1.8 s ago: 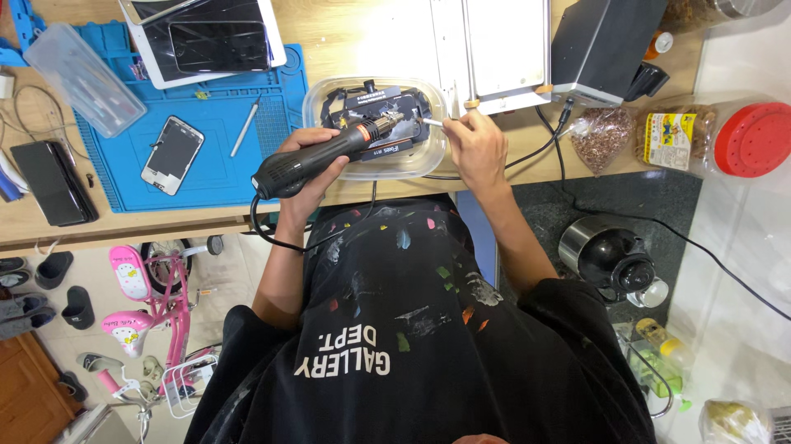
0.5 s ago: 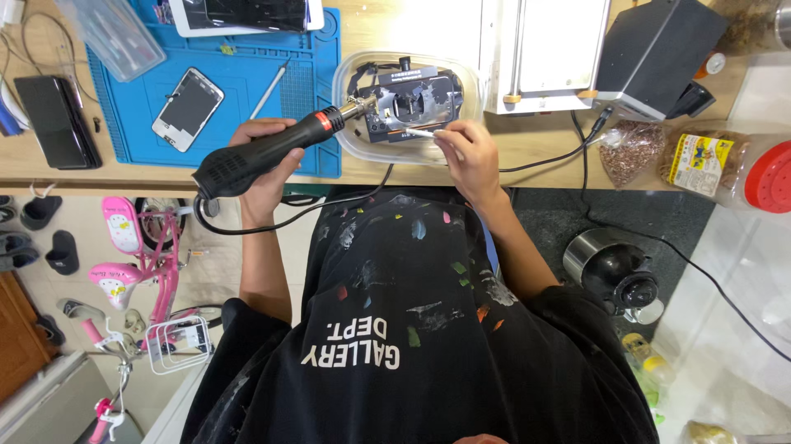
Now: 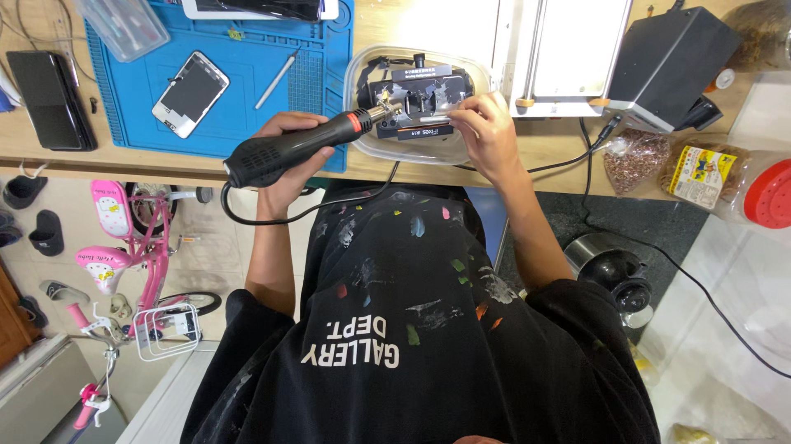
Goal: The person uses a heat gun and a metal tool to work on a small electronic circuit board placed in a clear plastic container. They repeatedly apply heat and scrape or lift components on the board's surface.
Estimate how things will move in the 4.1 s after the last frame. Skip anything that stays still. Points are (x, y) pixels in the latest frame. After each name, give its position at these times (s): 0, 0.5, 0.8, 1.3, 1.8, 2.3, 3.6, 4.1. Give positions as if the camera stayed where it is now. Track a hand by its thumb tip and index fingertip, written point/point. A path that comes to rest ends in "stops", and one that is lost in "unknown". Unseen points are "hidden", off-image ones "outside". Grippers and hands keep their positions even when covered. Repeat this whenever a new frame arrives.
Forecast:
right hand: (451, 121)/(453, 115) (448, 118)/(444, 111) (449, 110)/(440, 105) (446, 116)/(444, 107) (443, 108)/(438, 103) (442, 108)/(439, 105) (440, 113)/(439, 106) (438, 116)/(437, 109)

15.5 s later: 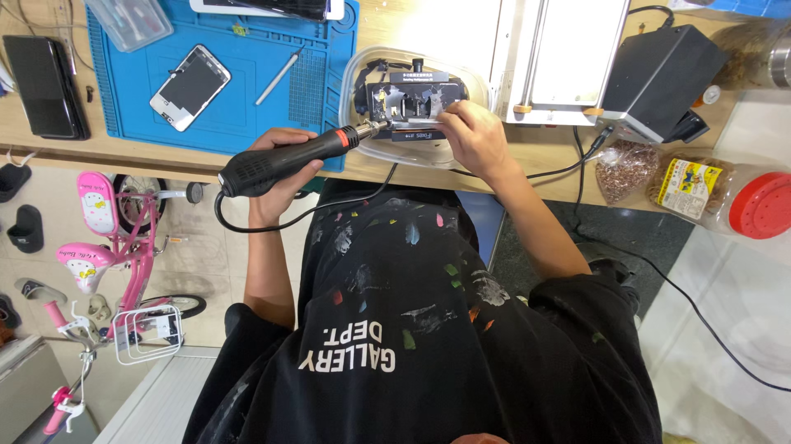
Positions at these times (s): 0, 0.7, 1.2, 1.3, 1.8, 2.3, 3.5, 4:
thin silver metal scraping tool: (425, 120) (416, 126) (417, 126) (414, 132) (420, 126) (420, 125) (425, 121) (421, 126)
right hand: (436, 125)/(441, 119) (427, 132)/(429, 124) (428, 133)/(431, 126) (424, 137)/(427, 131) (428, 132)/(432, 124) (430, 130)/(432, 123) (440, 128)/(440, 120) (434, 136)/(435, 126)

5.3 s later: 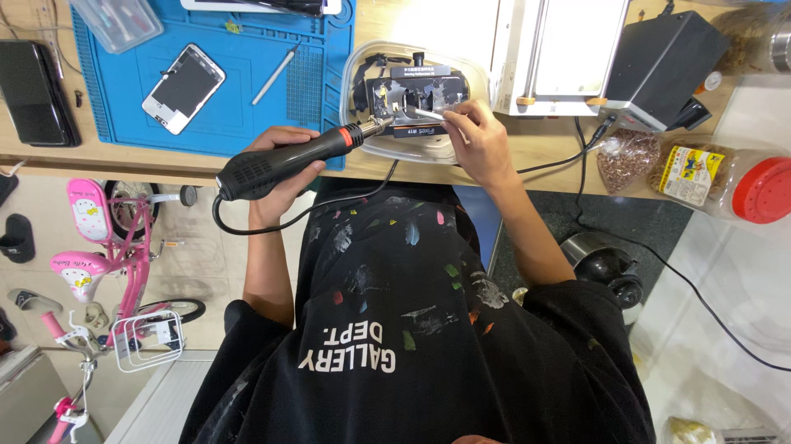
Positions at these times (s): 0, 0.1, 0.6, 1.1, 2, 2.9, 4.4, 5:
black heat gun with red ring: (293, 158) (294, 154) (295, 140) (290, 142) stops
thin silver metal scraping tool: (431, 115) (428, 111) (428, 100) (423, 88) (419, 100) (414, 106) stops
left hand: (324, 162)/(306, 139) (325, 158)/(307, 135) (324, 143)/(305, 119) (319, 144)/(298, 123) stops
right hand: (444, 122)/(444, 112) (441, 120)/(442, 110) (441, 109)/(443, 100) (437, 97)/(439, 89) (433, 110)/(435, 103) (426, 118)/(430, 112) stops

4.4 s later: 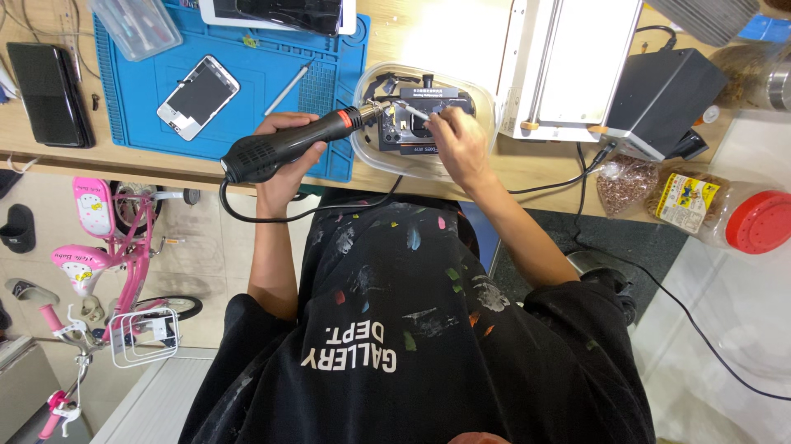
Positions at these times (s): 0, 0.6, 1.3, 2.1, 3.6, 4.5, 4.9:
thin silver metal scraping tool: (418, 113) (415, 111) (414, 103) stops
right hand: (425, 124)/(432, 116) (424, 122)/(431, 117) (424, 109)/(430, 106) (428, 111)/(435, 107) (430, 111)/(437, 108) (431, 103)/(433, 96) (429, 100)/(434, 96)

